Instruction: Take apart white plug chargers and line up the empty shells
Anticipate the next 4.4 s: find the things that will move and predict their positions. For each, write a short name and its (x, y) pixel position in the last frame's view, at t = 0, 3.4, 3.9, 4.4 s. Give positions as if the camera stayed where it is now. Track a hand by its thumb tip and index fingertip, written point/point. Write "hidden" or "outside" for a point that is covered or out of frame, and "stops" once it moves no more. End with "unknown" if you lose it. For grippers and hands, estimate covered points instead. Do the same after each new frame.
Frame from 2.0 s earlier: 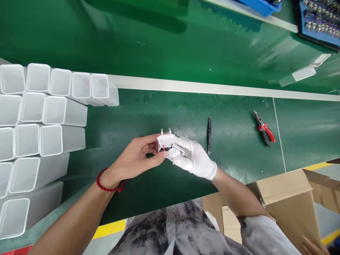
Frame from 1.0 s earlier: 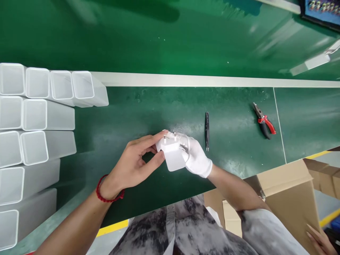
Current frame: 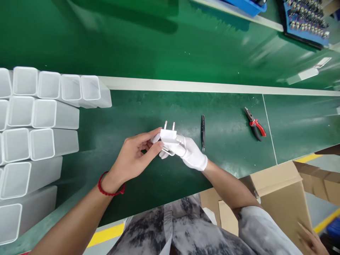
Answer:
white plug charger: (169, 141) hidden (272, 67) (272, 67)
row of five white shells: hidden (260, 179) (235, 175) (171, 163)
right hand: (169, 146)/(156, 141) (249, 178)/(260, 173) unknown

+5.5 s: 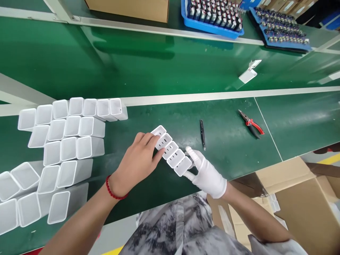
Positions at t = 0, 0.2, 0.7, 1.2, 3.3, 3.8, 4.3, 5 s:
row of five white shells: (171, 151) (171, 151) (163, 153) (161, 148) hidden hidden (124, 124) (124, 124)
row of five white shells: hidden hidden hidden hidden (247, 183) (259, 188) (245, 180) (169, 162)
left hand: (163, 149)/(161, 141) (164, 149)/(161, 140) (154, 139)/(161, 136) (164, 177)/(157, 179) unknown
right hand: (182, 171)/(186, 147) (183, 169)/(186, 148) (170, 168)/(181, 131) (166, 129)/(161, 122) (240, 185)/(248, 176) (252, 186)/(258, 178) (232, 196)/(227, 161) (189, 188)/(197, 156)

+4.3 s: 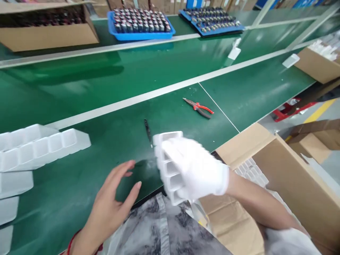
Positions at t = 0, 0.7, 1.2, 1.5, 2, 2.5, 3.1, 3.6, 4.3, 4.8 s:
row of five white shells: (171, 167) (87, 174) (113, 159) (102, 150) (118, 141) (120, 114) (87, 117) (75, 122) stops
left hand: (136, 182)/(134, 163) (71, 177)/(76, 164) (103, 152)/(111, 148) (89, 187)/(87, 195) (105, 163)/(112, 167) (107, 129)/(105, 129) (59, 115)/(38, 123) (45, 129)/(26, 136) (53, 143)/(58, 148) unknown
right hand: (160, 189)/(141, 154) (123, 195)/(128, 157) (118, 184)/(124, 154) (119, 147)/(122, 122) (121, 123)/(122, 114) (130, 111)/(137, 99) (102, 112)/(109, 102) (91, 117)/(98, 111) (105, 111)/(105, 96) (48, 110)/(49, 92)

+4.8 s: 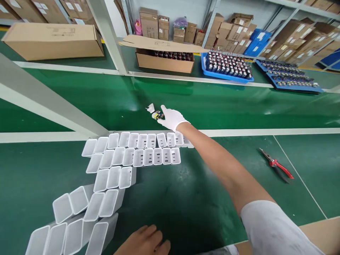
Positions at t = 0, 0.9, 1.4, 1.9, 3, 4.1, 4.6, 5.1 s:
circuit board with white plug cap: (156, 113) (259, 208) (220, 190) (206, 185) (203, 180) (203, 185) (194, 187) (195, 186)
single white charger shell: (176, 156) (192, 175) (198, 180) (200, 184) (203, 187) (204, 183) (196, 186) (198, 186)
right hand: (159, 121)/(161, 107) (231, 176)/(218, 139) (216, 201)/(219, 159) (209, 198)/(214, 167) (207, 193)/(209, 165) (204, 194)/(200, 169) (200, 196)/(194, 175) (201, 193)/(195, 176)

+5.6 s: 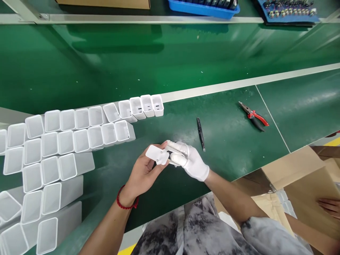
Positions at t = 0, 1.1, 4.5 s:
circuit board with white plug cap: (162, 154) (159, 146) (243, 60)
single white charger shell: (175, 154) (171, 149) (246, 65)
right hand: (171, 156)/(163, 143) (178, 169)/(175, 138) (321, 212)/outside

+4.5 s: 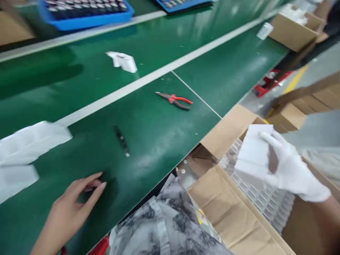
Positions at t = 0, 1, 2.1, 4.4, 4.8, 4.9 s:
row of six white shells: (254, 152) (1, 238) (28, 214) hidden outside outside
bunch of white shells: hidden hidden hidden (241, 144) (156, 166) (99, 185)
right hand: (244, 168)/(253, 132) (91, 237)/(84, 183) (88, 198)/(74, 175) (237, 142)/(237, 137) (138, 174)/(121, 170) (103, 190)/(86, 187)

